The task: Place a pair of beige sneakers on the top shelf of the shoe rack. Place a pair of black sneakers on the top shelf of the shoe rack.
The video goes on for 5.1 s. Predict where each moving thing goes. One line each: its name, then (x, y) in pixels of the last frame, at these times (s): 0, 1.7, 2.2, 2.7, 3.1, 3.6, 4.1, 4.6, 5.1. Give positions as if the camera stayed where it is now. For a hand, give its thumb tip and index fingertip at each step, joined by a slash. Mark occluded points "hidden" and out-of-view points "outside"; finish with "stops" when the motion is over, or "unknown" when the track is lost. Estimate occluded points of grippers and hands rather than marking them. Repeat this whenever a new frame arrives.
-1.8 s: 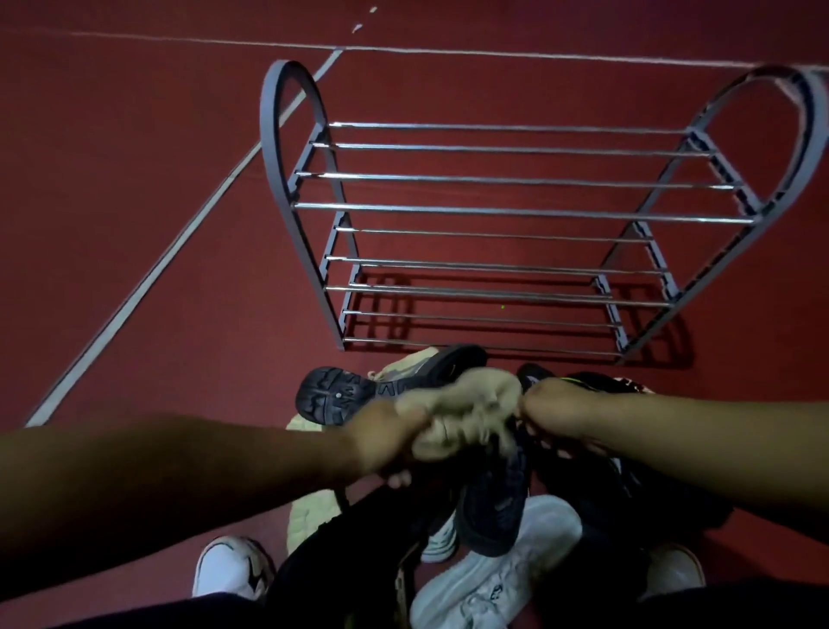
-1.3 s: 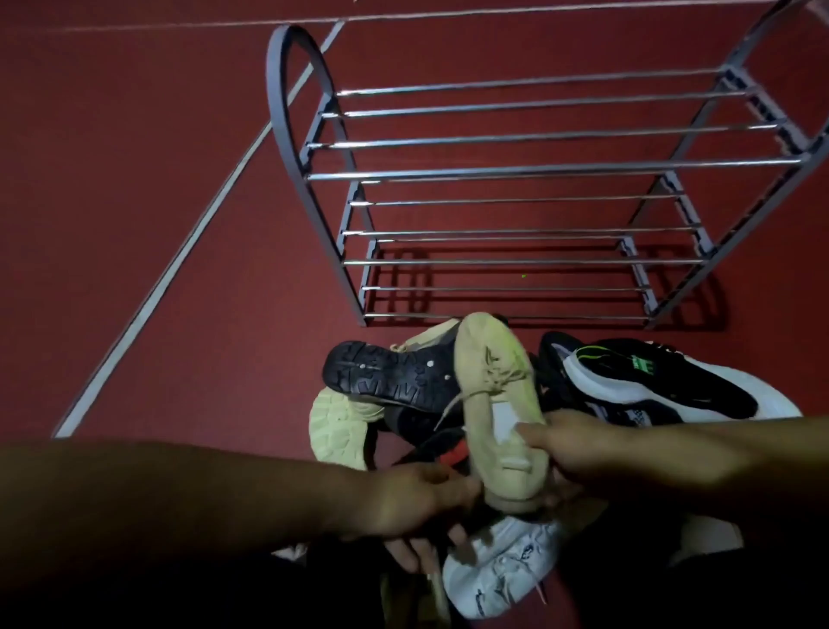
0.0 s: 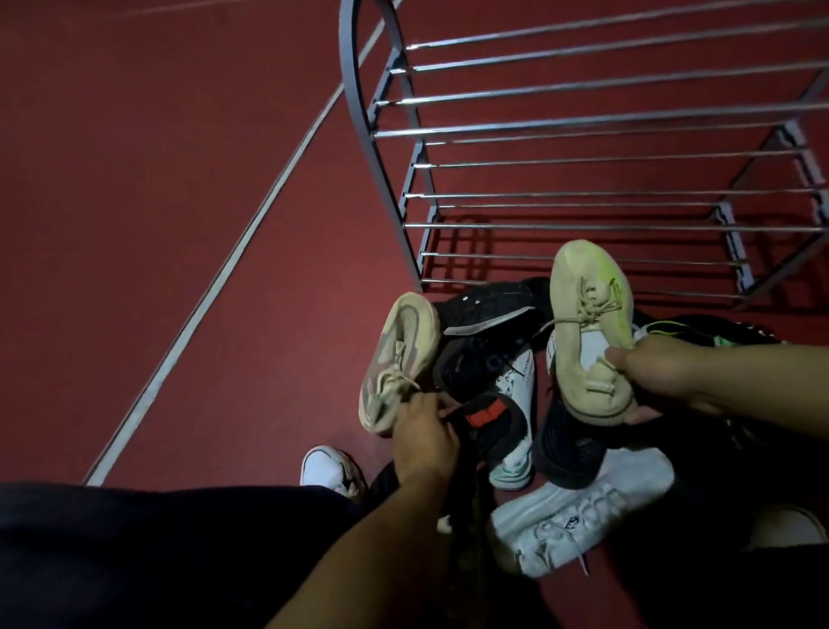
beige laced sneaker with lime accent: (592, 331) (548, 384) (583, 340) (625, 288) (747, 181) (749, 172) stops
beige sneaker with lime accent and size sticker: hidden (465, 534) (460, 383) (455, 262) (591, 211) (663, 183) (652, 178) stops
black and green sneaker with white sole: (734, 355) (734, 355) (734, 355) (734, 355) (734, 355) (734, 355) (734, 355) (688, 369) (576, 388)
left hand: (439, 419)/(447, 400) (465, 504)/(435, 526) unknown
right hand: (603, 351)/(601, 368) (565, 384)/(569, 393) unknown

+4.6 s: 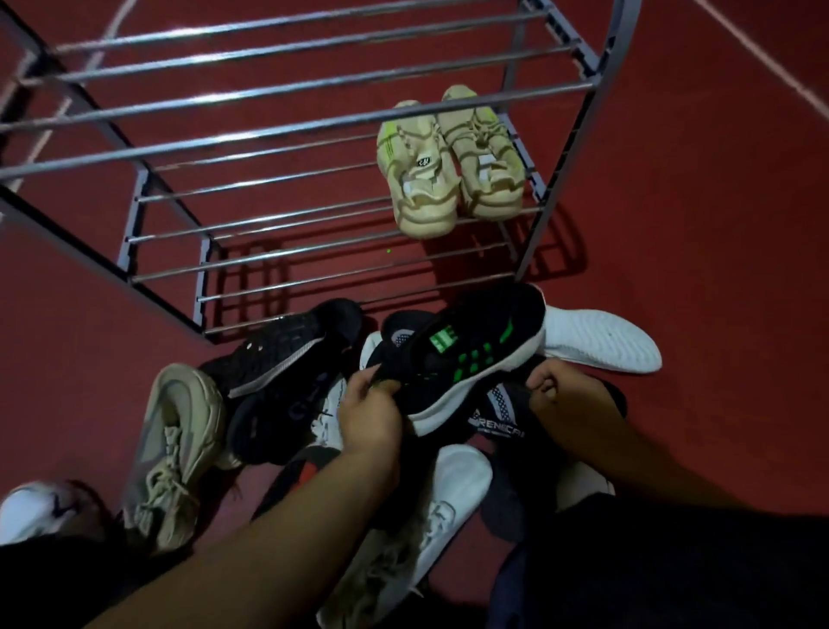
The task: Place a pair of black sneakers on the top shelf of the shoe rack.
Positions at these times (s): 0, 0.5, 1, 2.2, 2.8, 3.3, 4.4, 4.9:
black and gray mesh sneaker with white lettering: hidden (516, 507) (516, 507) (493, 461) (380, 375) (385, 476) (134, 406) (258, 481)
black and gray mesh sneaker: (492, 409) (492, 409) (492, 409) (492, 409) (492, 409) (492, 409) (433, 428) (368, 394)
black and green sneaker with white sole: (460, 357) (365, 412) (369, 415) (357, 453) stops
black sneaker with red heel tab: hidden (550, 399) (614, 364) (339, 377) stops
left hand: (395, 386)/(399, 369) (323, 454)/(324, 465) (328, 452)/(324, 459) (314, 463)/(319, 484) (332, 482)/(321, 508) (321, 474)/(324, 495) (114, 288)/(141, 302) (257, 333)/(257, 315)
right hand: (539, 396)/(529, 390) (570, 405)/(581, 417) (687, 405)/(694, 394) (516, 365)/(527, 351) (448, 367)/(429, 299) (459, 503)/(437, 495) (489, 495)/(509, 514) (408, 435)/(409, 447)

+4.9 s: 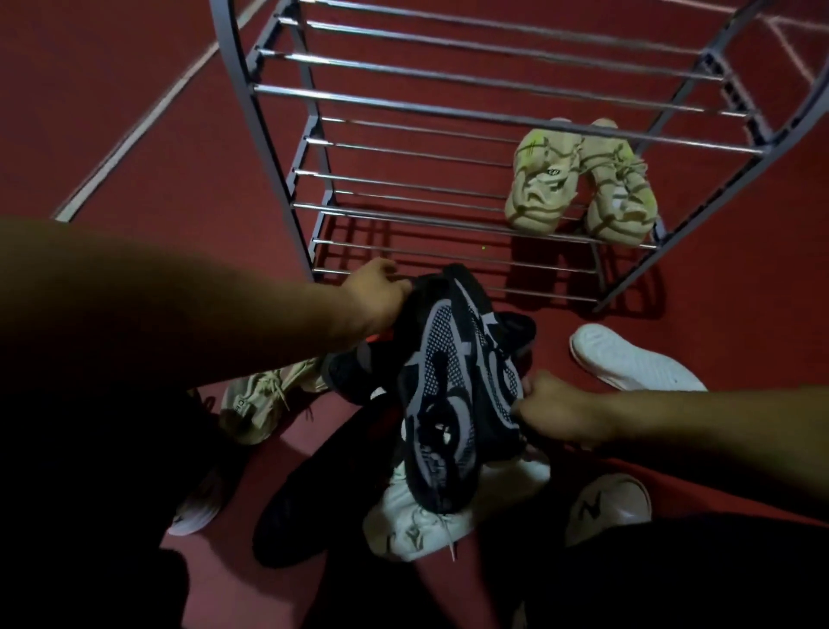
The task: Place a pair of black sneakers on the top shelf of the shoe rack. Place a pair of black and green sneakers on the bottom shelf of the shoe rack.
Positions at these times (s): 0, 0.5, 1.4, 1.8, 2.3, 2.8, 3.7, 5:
black and gray mesh sneaker with white lettering: (437, 396) (426, 393) (382, 192) (409, 177) (435, 169) (426, 176) stops
black and gray mesh sneaker: (492, 363) (489, 366) (464, 188) (470, 186) (492, 173) (487, 181) stops
black and green sneaker with white sole: (385, 305) (385, 305) (385, 305) (385, 305) (385, 305) (385, 305) (380, 327) hidden
left hand: (411, 286)/(403, 271) (415, 475)/(440, 468) (378, 221)/(380, 230) (391, 201)/(381, 192) (425, 191)/(416, 186) (329, 327)/(338, 328) (345, 371)/(330, 330) unknown
right hand: (509, 410)/(507, 420) (496, 405)/(497, 413) (477, 194)/(483, 201) (465, 224)/(488, 237) (490, 212)/(514, 219) (439, 349)/(434, 335) (391, 276)/(394, 285) unknown

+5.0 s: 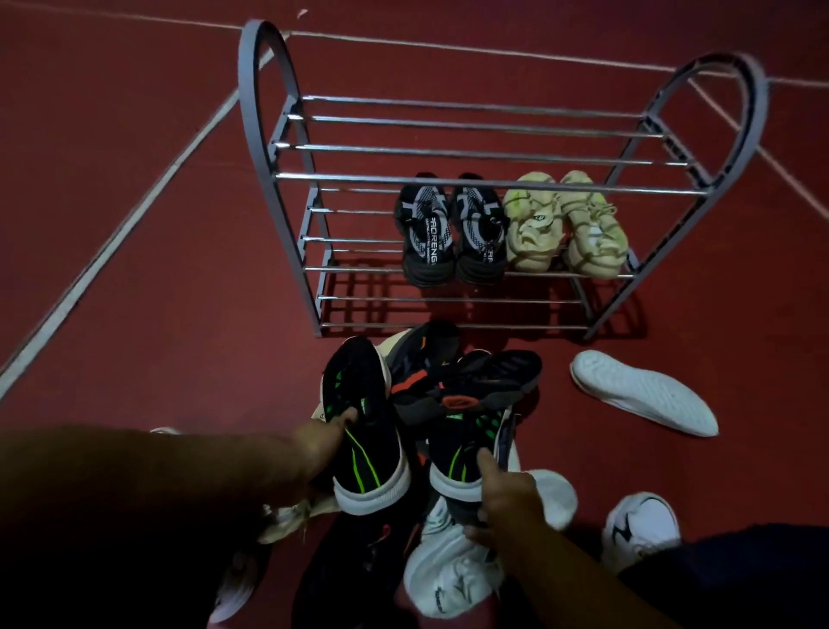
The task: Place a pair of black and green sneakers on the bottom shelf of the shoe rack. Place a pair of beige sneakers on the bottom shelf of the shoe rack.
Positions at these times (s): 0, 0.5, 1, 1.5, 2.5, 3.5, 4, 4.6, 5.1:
black and green sneaker with white sole: hidden (469, 481) (543, 536) (550, 534) (467, 420) (415, 319) (400, 289) (387, 277) (390, 286)
black and green sneaker with white sole: hidden hidden (361, 416) (412, 434) (381, 404) (356, 282) (356, 283) (346, 279) (346, 276)
beige knit sneaker with gray and pink trim: (392, 345) (392, 345) (392, 345) (392, 345) (392, 345) (392, 345) (392, 345) (392, 345) (362, 399)

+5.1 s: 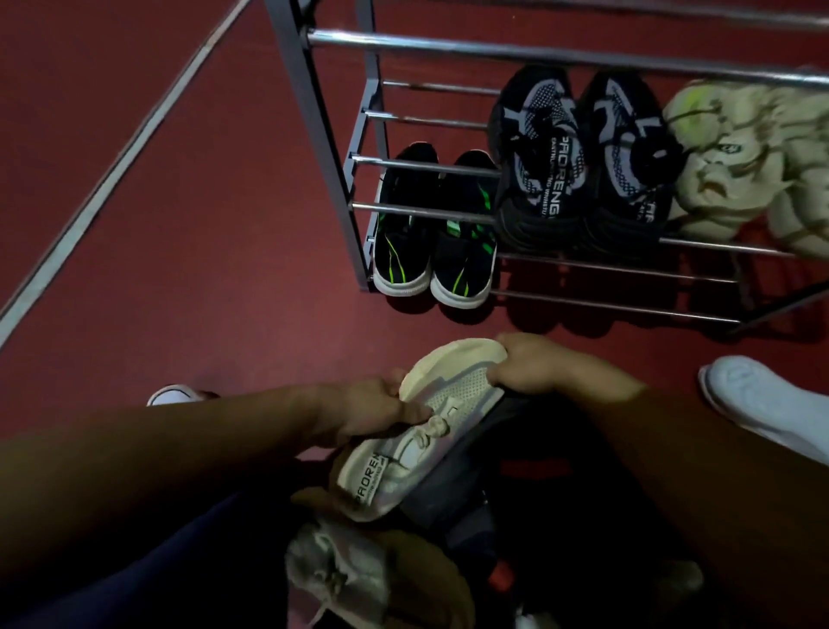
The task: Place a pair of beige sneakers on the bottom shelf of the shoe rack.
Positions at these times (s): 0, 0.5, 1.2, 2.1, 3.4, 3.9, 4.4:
beige knit sneaker with gray and pink trim: (421, 425) (403, 451) (310, 423) (376, 477) hidden (592, 306) (568, 280)
beige knit sneaker with gray and pink trim: (380, 575) (380, 575) (383, 551) (531, 502) (623, 390) (650, 301) (656, 299)
left hand: (433, 421)/(432, 403) (381, 442)/(377, 478) (283, 422)/(281, 447) (356, 469)/(360, 492) unknown
right hand: (488, 376)/(488, 366) (498, 295)/(490, 330) (450, 508)/(446, 490) (605, 550)/(568, 578) (708, 395)/(685, 394) (677, 301)/(662, 316) (683, 305)/(666, 309)

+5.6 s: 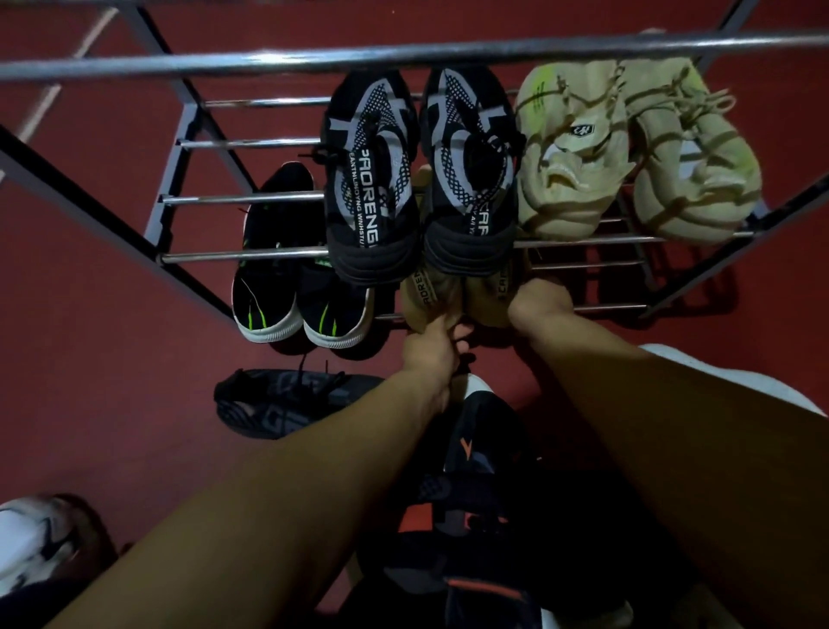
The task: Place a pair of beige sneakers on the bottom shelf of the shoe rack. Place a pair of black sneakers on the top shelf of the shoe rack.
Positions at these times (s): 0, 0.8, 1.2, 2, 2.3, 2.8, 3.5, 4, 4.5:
black sneaker with gray letters and orange marks: (295, 402) (295, 402) (295, 402) (304, 559) (270, 564) (288, 546) (209, 561) (312, 593) (393, 603)
black sneaker with gray letters and orange marks: (486, 460) (486, 460) (486, 460) (496, 516) (515, 623) (523, 623) (516, 612) (562, 548) (500, 543)
left hand: (447, 314)/(468, 318) (440, 319)/(451, 311) (431, 297)/(447, 323) (325, 472)/(296, 484) (316, 556)/(324, 501) (272, 558)/(245, 532) (200, 536)/(206, 576) (285, 540)/(273, 583) (386, 555)/(385, 576)
right hand: (521, 300)/(521, 302) (529, 294)/(527, 296) (536, 298)/(532, 297) (481, 455)/(501, 447) (524, 524)/(520, 475) (497, 469)/(532, 480) (513, 524)/(543, 518) (556, 517)/(547, 513) (506, 526)/(497, 541)

